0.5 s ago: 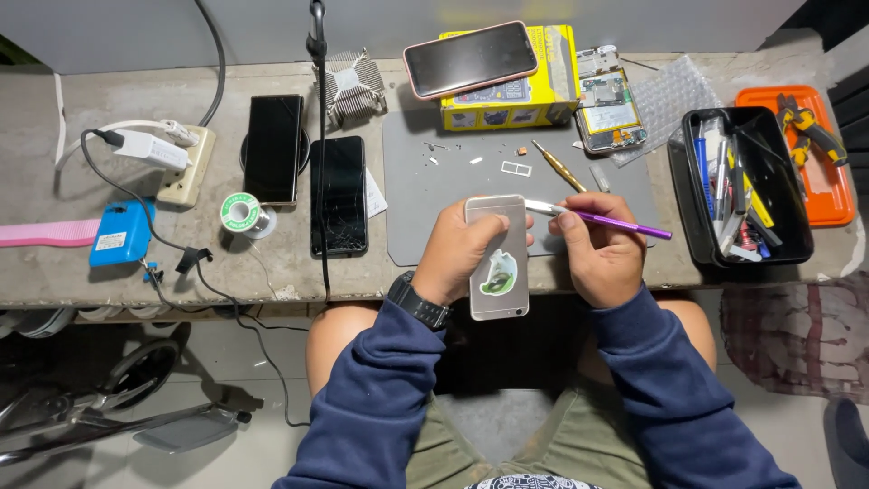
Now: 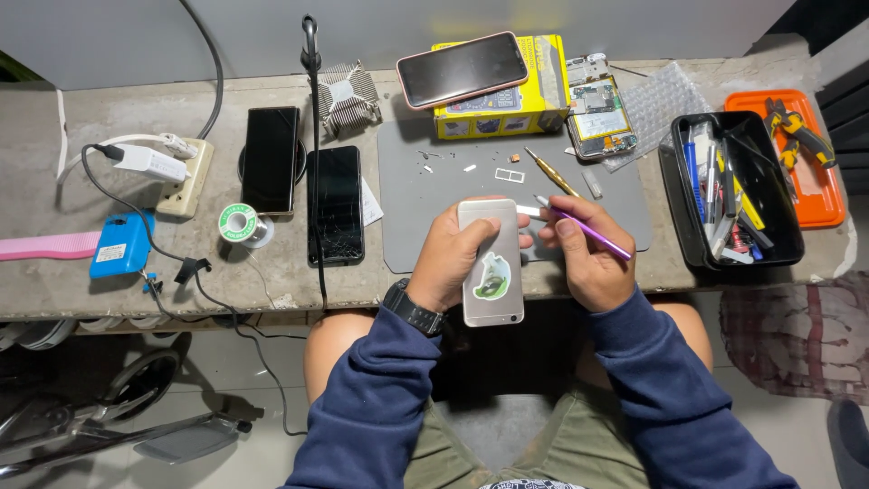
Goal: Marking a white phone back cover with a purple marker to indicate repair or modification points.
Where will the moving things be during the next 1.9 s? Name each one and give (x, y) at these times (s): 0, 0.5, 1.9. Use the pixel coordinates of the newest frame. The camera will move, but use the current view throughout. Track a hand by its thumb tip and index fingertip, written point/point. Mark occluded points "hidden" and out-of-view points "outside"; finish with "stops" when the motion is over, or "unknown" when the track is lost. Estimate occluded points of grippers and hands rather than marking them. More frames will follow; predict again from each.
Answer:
pale phone back cover with green sticker: (490, 262) (486, 263) (441, 247)
purple pen-shaped tool: (585, 230) (573, 233) (540, 242)
left hand: (506, 225)/(514, 198) (452, 185)/(501, 190) (438, 187)/(456, 182)
right hand: (562, 217)/(553, 201) (549, 223)/(548, 208) (518, 239)/(508, 229)

